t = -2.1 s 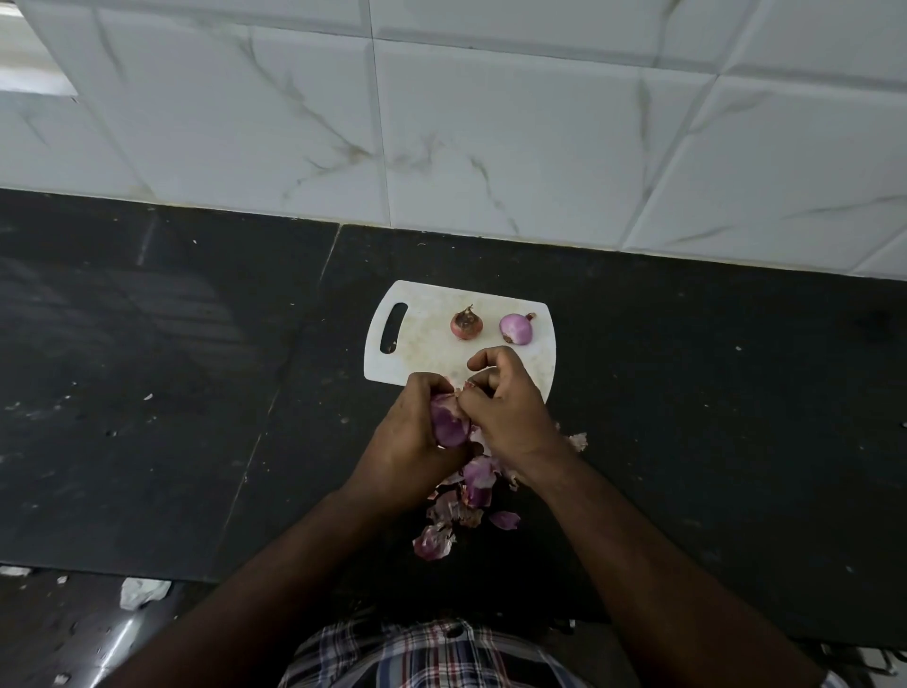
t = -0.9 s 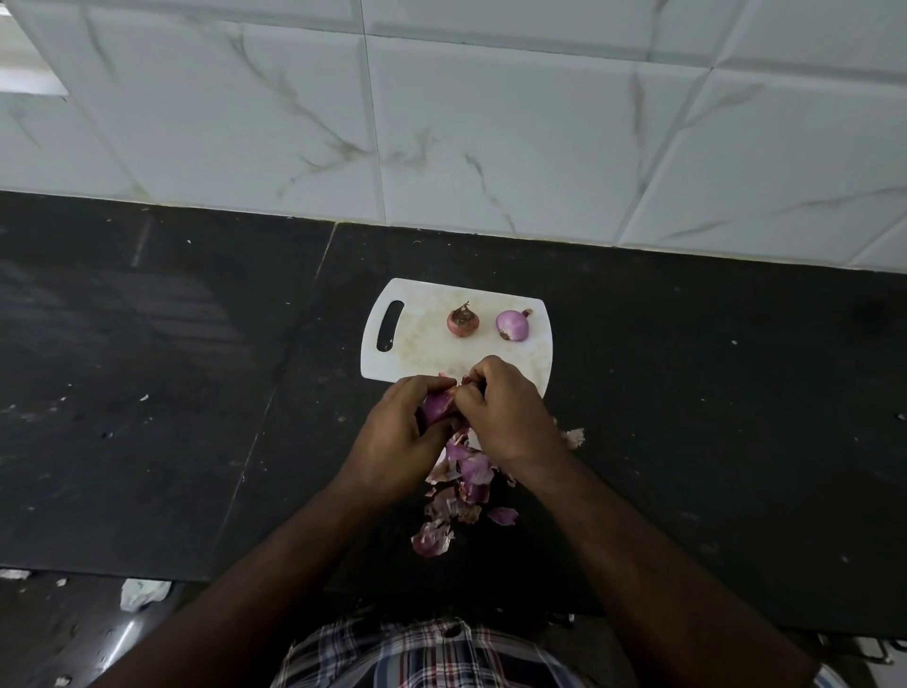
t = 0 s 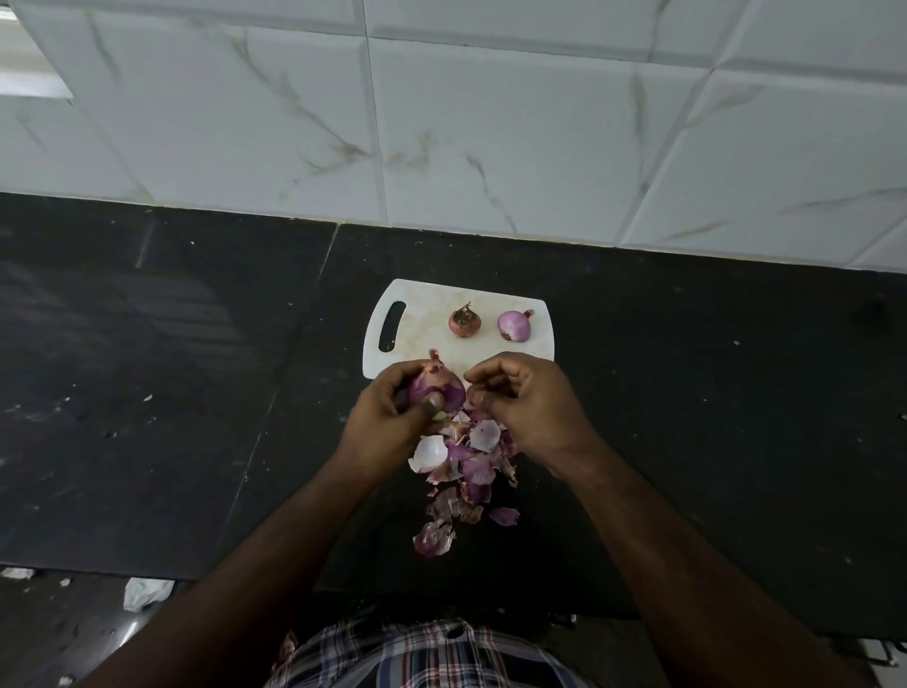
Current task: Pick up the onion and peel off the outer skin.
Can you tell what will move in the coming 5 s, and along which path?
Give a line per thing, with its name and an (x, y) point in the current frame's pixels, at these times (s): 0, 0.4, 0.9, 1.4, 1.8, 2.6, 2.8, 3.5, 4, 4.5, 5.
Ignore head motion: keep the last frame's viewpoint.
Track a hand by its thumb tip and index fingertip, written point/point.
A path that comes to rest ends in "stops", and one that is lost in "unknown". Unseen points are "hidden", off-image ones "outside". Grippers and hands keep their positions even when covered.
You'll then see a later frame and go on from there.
large purple onion: (437, 389) (444, 394) (443, 392) (445, 389) (445, 391) (438, 388) (435, 388) (443, 388) (450, 389) (454, 391) (460, 402)
left hand: (440, 401)/(439, 369) (452, 409)/(450, 372) (452, 409)/(453, 368) (456, 401)/(456, 361) (458, 405)/(456, 363) (455, 394)/(440, 364) (452, 395)/(439, 369) (453, 401)/(454, 364) (459, 398)/(459, 371) (455, 394)/(464, 372) (454, 404)/(466, 382)
right hand: (472, 394)/(463, 377) (450, 397)/(458, 378) (456, 392)/(468, 374) (460, 383)/(476, 364) (475, 373)/(469, 359) (462, 378)/(461, 379) (453, 384)/(450, 384) (457, 375)/(454, 365) (481, 379)/(475, 378) (469, 381)/(458, 365) (494, 382)/(488, 383)

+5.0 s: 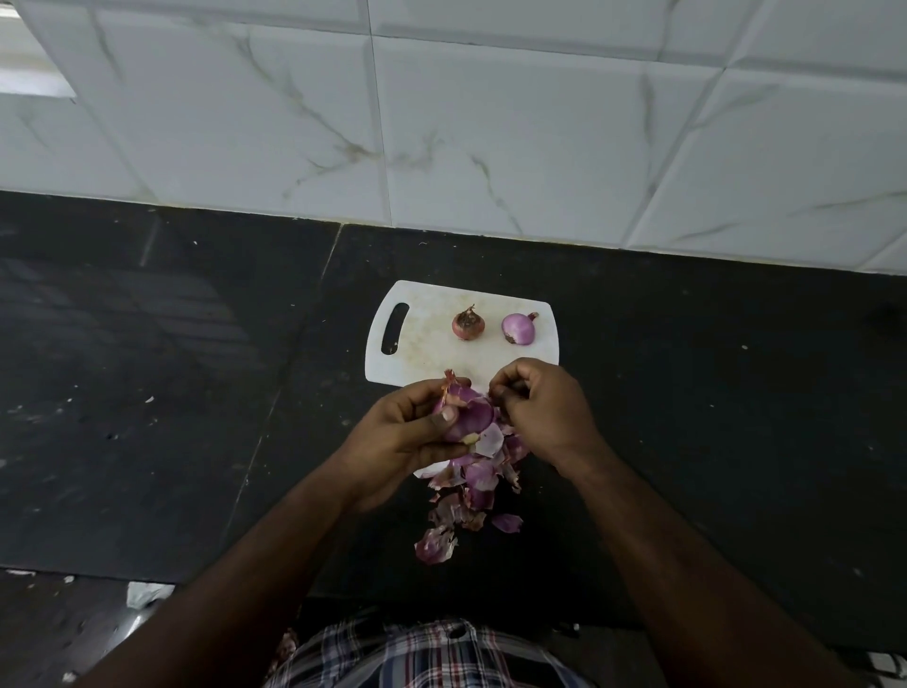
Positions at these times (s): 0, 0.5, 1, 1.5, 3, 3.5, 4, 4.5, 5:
large purple onion: (463, 409) (452, 399) (449, 399) (456, 407) (437, 403) (445, 408) (449, 411) (458, 406) (456, 401)
left hand: (457, 411)/(469, 389) (455, 411)/(467, 375) (458, 413)/(461, 374) (471, 429)/(456, 382) (465, 429)/(434, 377) (477, 437)/(445, 387) (476, 426)/(451, 391) stops
right hand: (498, 388)/(491, 389) (458, 399)/(461, 375) (466, 396)/(463, 392) (477, 389)/(475, 375) (485, 407)/(482, 394) (460, 404)/(473, 380) (467, 396)/(479, 382) (470, 384)/(483, 365) (475, 381)/(485, 366)

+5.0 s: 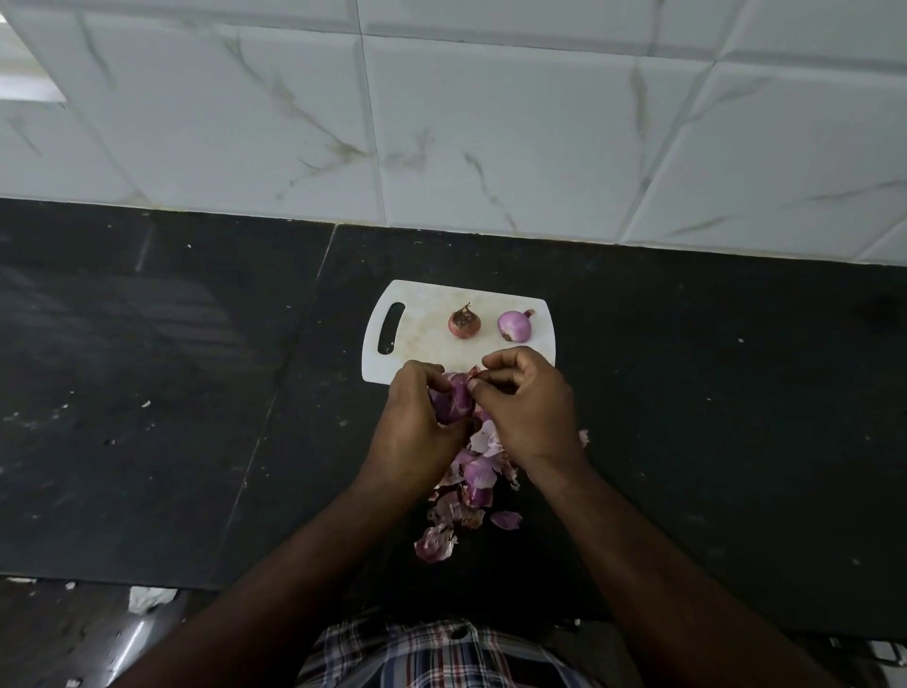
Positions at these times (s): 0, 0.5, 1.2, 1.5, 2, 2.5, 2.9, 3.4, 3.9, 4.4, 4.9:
large purple onion: (452, 399) (454, 398) (450, 404) (439, 400) (434, 411) (444, 413) (443, 400) (448, 393) (438, 397) (445, 392) (451, 395)
left hand: (472, 419)/(448, 387) (474, 415)/(449, 389) (445, 419)/(446, 380) (428, 403)/(446, 375) (410, 383)/(441, 385) (427, 397)/(437, 388) (454, 410)/(458, 390) (459, 404)/(459, 384) (439, 395)/(447, 381) (457, 400)/(455, 381) (461, 411)/(457, 383)
right hand: (472, 379)/(481, 364) (482, 378)/(482, 352) (493, 385)/(485, 369) (505, 405)/(484, 399) (441, 410)/(443, 387) (437, 431)/(442, 388) (472, 389)/(468, 384) (504, 369)/(493, 371) (482, 393)/(478, 387) (477, 386)/(474, 374) (479, 393)/(478, 394)

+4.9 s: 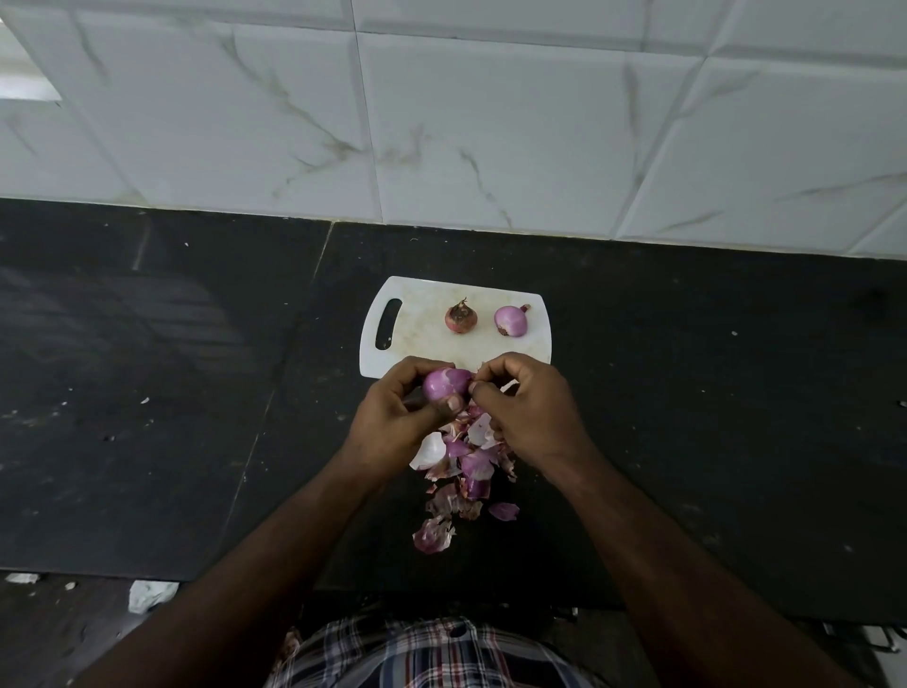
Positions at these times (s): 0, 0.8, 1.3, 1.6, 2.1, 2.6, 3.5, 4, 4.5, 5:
large purple onion: (448, 387) (437, 385) (445, 386) (435, 388) (438, 389) (439, 406) (435, 409) (419, 406) (435, 405) (464, 414)
left hand: (458, 403)/(453, 375) (439, 380)/(447, 375) (455, 392)/(452, 377) (433, 384)/(441, 377) (438, 387)/(444, 379) (428, 385)/(448, 391) (439, 393)/(455, 383) (400, 397)/(450, 396) (438, 397)/(447, 382) (463, 433)/(482, 407)
right hand: (476, 385)/(475, 386) (488, 366)/(485, 371) (472, 381)/(474, 367) (490, 383)/(483, 367) (466, 394)/(466, 387) (485, 383)/(483, 379) (511, 384)/(498, 383) (474, 405)/(466, 372) (447, 391)/(451, 383) (457, 408)/(461, 374)

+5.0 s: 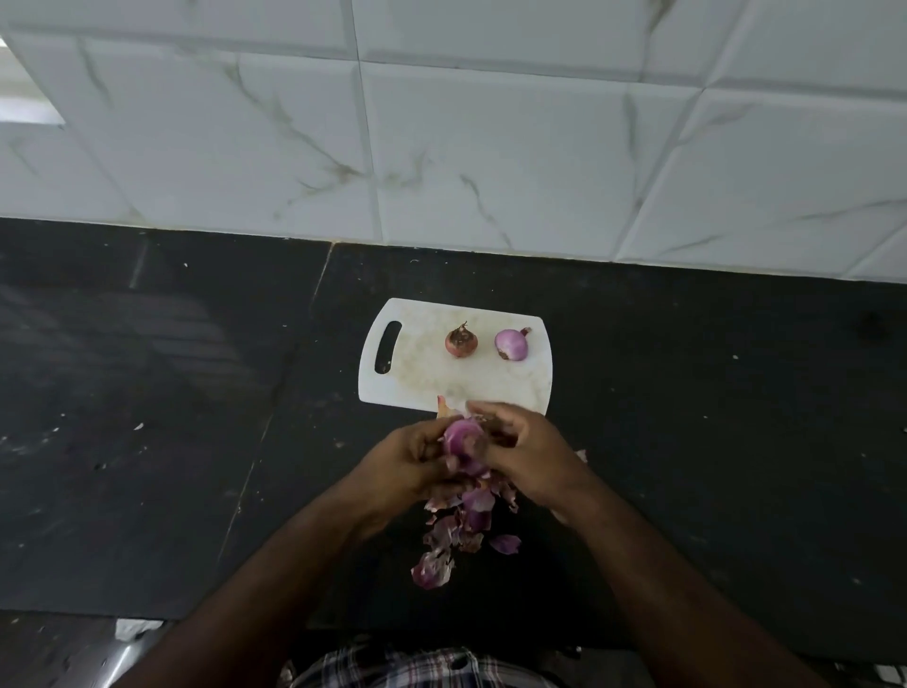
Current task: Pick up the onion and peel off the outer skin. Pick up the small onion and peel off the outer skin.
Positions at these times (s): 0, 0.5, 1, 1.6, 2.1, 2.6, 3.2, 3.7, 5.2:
large purple onion: (465, 444) (564, 380) (513, 371) stops
small reddish-brown onion: (461, 342) (461, 342) (461, 342) (466, 342) (448, 371) (451, 421) (470, 458) (457, 462) (440, 444)
left hand: (465, 465)/(484, 438) (425, 390)/(419, 430) (438, 379)/(433, 347) (475, 340)/(457, 328) (466, 397)/(458, 351) (460, 456)/(460, 399) (484, 493)/(476, 433) (461, 488)/(459, 443) (432, 458)/(446, 421)
right hand: (458, 439)/(462, 403) (557, 365)/(560, 358) (507, 381)/(514, 357) (505, 376)/(516, 353) (456, 365)/(463, 358) (463, 409)/(465, 403) (488, 452)/(486, 436) (513, 453)/(489, 430) (471, 432)/(462, 411)

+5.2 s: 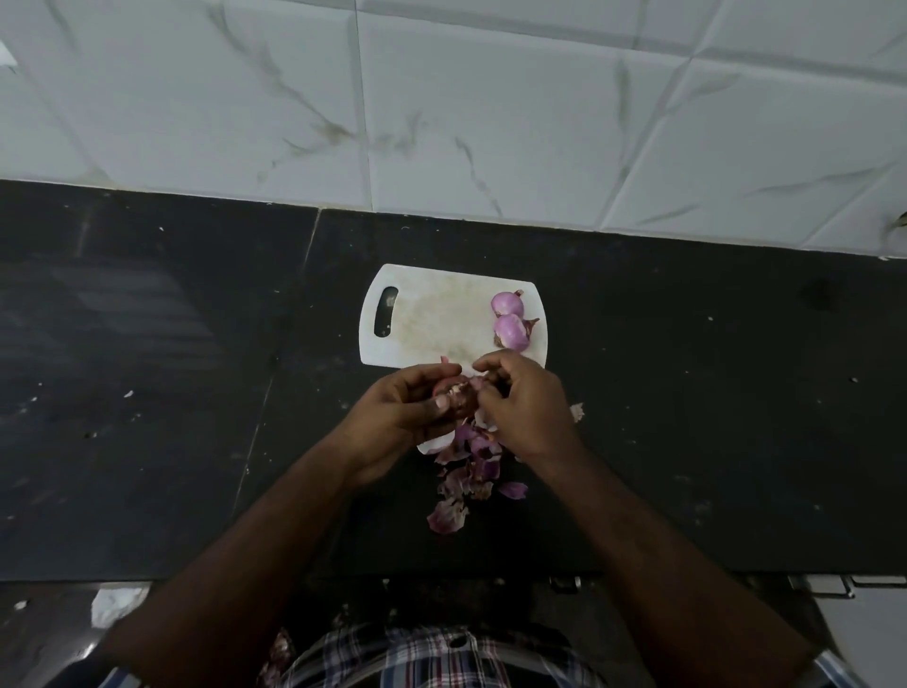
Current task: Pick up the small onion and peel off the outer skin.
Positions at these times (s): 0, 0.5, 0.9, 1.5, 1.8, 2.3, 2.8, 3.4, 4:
left hand: (449, 407)/(459, 374) (448, 420)/(453, 387) (444, 418)/(459, 381) (448, 409)/(457, 389) (444, 400)/(459, 382) (434, 400)/(450, 380) (440, 404)/(457, 381) (446, 425)/(455, 383) (433, 422)/(450, 395)
right hand: (484, 383)/(474, 364) (470, 400)/(461, 381) (494, 396)/(488, 393) (470, 406)/(467, 402) (468, 396)/(471, 395) (477, 391)/(463, 366) (488, 404)/(470, 385) (447, 398)/(448, 374) (476, 409)/(459, 390)

